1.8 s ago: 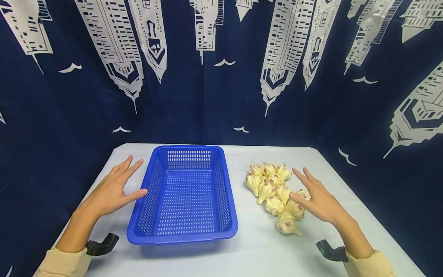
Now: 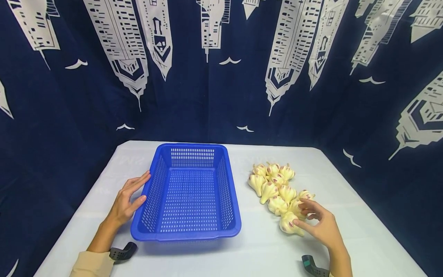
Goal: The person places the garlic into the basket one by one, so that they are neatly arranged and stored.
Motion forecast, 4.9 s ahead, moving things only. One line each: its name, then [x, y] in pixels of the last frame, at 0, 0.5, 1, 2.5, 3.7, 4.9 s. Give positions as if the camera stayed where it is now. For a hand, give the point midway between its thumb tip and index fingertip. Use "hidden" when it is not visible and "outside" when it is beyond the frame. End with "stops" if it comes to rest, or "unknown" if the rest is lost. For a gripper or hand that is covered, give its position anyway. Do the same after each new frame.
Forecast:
white garlic bulb: [289, 223] [289, 223] [291, 222] [294, 205] [273, 187] [248, 177]
right hand: [301, 210] [297, 215] [294, 221] [292, 201] [273, 186] [250, 179]

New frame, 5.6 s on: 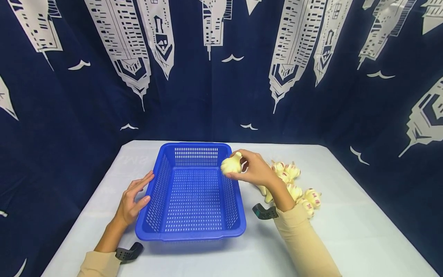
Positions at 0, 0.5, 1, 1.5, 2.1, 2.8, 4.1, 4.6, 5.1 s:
white garlic bulb: [232, 165] [219, 155] [206, 147] [189, 148] [181, 155] [182, 164] [177, 166] stops
right hand: [234, 168] [222, 158] [210, 150] [192, 150] [185, 155] [186, 164] [185, 158] [188, 152] [188, 153]

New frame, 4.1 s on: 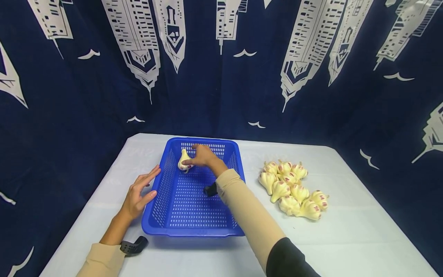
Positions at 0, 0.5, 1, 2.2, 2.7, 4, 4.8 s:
right hand: [193, 155] [196, 149] [196, 150] [230, 160] [255, 162] [292, 192] [290, 202]

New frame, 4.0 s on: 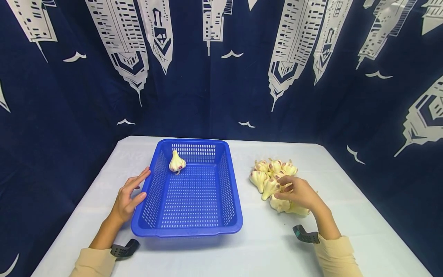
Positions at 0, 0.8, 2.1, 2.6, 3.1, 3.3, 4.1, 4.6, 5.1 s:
white garlic bulb: [279, 203] [279, 202] [282, 197] [272, 186] [260, 179] [255, 175] [246, 164] [240, 159] [235, 158]
right hand: [281, 189] [279, 199] [284, 195] [274, 184] [262, 178] [257, 175] [251, 164] [246, 158] [239, 157]

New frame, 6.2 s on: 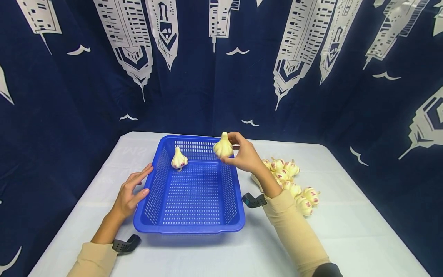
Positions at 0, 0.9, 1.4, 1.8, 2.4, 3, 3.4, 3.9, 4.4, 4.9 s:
white garlic bulb: [223, 147] [207, 146] [200, 145] [198, 148] [195, 144] [194, 148] [197, 156] [196, 157] [197, 158] [200, 159]
left hand: [154, 180] [155, 179] [149, 185] [150, 189] [154, 181] stops
right hand: [228, 148] [213, 148] [206, 148] [203, 149] [200, 146] [200, 149] [203, 157] [202, 159] [202, 157] [203, 152]

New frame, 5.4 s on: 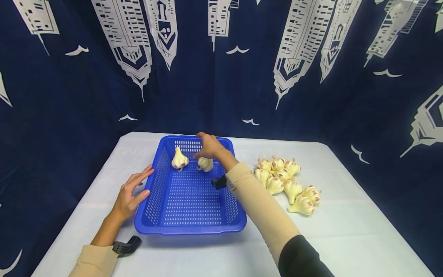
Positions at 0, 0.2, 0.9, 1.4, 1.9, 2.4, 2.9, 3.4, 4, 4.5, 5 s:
right hand: [200, 147] [201, 145] [210, 143] [222, 144] [237, 149] [251, 158] [261, 165] [275, 174] [275, 184] stops

